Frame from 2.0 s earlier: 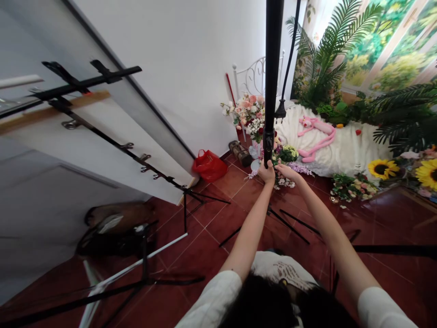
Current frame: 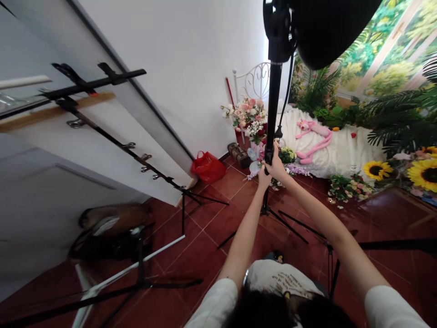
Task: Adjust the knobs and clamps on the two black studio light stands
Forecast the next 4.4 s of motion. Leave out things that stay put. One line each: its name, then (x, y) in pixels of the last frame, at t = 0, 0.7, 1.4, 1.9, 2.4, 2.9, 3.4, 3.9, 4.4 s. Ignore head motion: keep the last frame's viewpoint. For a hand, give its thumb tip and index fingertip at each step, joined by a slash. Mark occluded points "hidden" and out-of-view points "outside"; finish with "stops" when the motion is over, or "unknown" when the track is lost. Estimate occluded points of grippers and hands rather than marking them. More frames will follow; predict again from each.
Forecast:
black light stand with dome reflector: (270, 150) (269, 157) (268, 158) (268, 159) (268, 159) (279, 176) stops
left hand: (273, 169)/(271, 169) (274, 168)/(271, 168) (274, 168)/(270, 168) (275, 168)/(270, 169) (274, 169)/(270, 168) (288, 188)/(292, 187) (367, 219)/(371, 207) (416, 239)/(414, 232) outside
right hand: (262, 163)/(267, 144) (278, 173)/(272, 164) (273, 164)/(275, 162) (272, 167)/(272, 168) (271, 165)/(273, 169) (311, 188)/(310, 189) (400, 242)/(397, 240) outside outside

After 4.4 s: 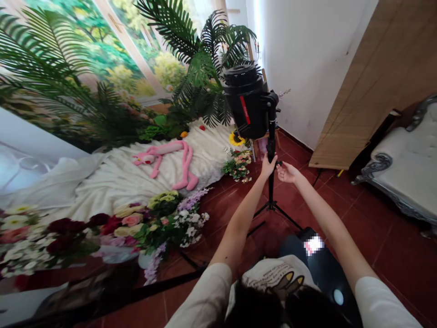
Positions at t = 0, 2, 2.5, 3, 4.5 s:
black light stand with red-striped strobe: (271, 146) (261, 137) (260, 134) (259, 123) (271, 129)
right hand: (283, 163)/(278, 166) (262, 148)/(271, 139) (262, 142)/(271, 133) (263, 135)/(268, 124) (285, 162)/(280, 164)

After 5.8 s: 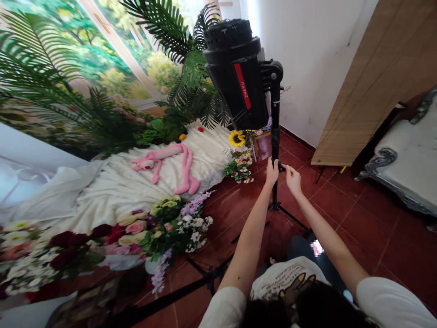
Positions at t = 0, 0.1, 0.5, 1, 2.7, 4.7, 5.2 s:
black light stand with dome reflector: (123, 318) (123, 318) (123, 318) (123, 318) outside (8, 323) outside
black light stand with red-striped strobe: (275, 134) (276, 134) (281, 139) outside stops
left hand: (277, 158)/(277, 158) (277, 159)/(277, 158) (274, 166)/(274, 163) (254, 225)/(256, 227) (104, 319)/(105, 317) outside/(103, 317) outside/(106, 314)
right hand: (287, 166)/(282, 164) (288, 165)/(282, 165) (288, 165)/(282, 165) (268, 181)/(264, 180) (110, 304)/(107, 310) unknown

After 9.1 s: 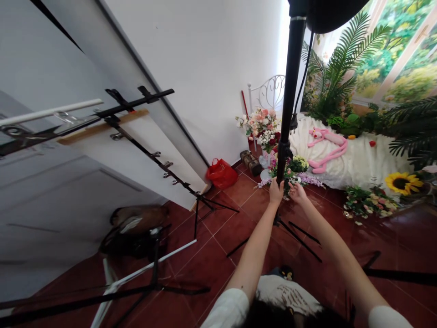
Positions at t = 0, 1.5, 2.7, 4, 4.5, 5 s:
black light stand with dome reflector: (283, 149) (321, 200) stops
black light stand with red-striped strobe: (413, 276) hidden outside outside outside outside
right hand: (292, 179)/(295, 183) outside outside outside outside outside

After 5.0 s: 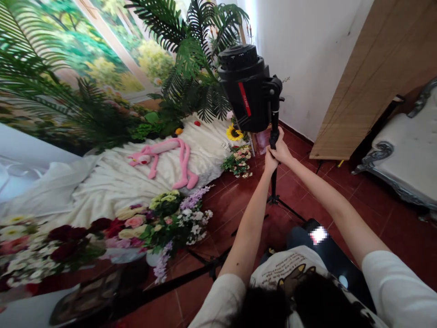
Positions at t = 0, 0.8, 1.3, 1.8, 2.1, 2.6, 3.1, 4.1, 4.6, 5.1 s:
black light stand with dome reflector: (123, 302) (123, 302) (123, 302) (123, 302) (123, 302) (123, 302) (123, 302) outside outside outside
black light stand with red-striped strobe: (274, 138) (274, 141) (274, 140) (274, 141) (274, 141) (274, 140) (275, 157) stops
right hand: (266, 148)/(270, 133) (283, 169)/(281, 170) (283, 160)/(281, 157) (281, 161)/(284, 162) (283, 156)/(283, 166) (283, 156)/(284, 168) (267, 171)/(269, 176) (195, 228)/(205, 227) (121, 276)/(138, 277) (103, 293)/(109, 292)

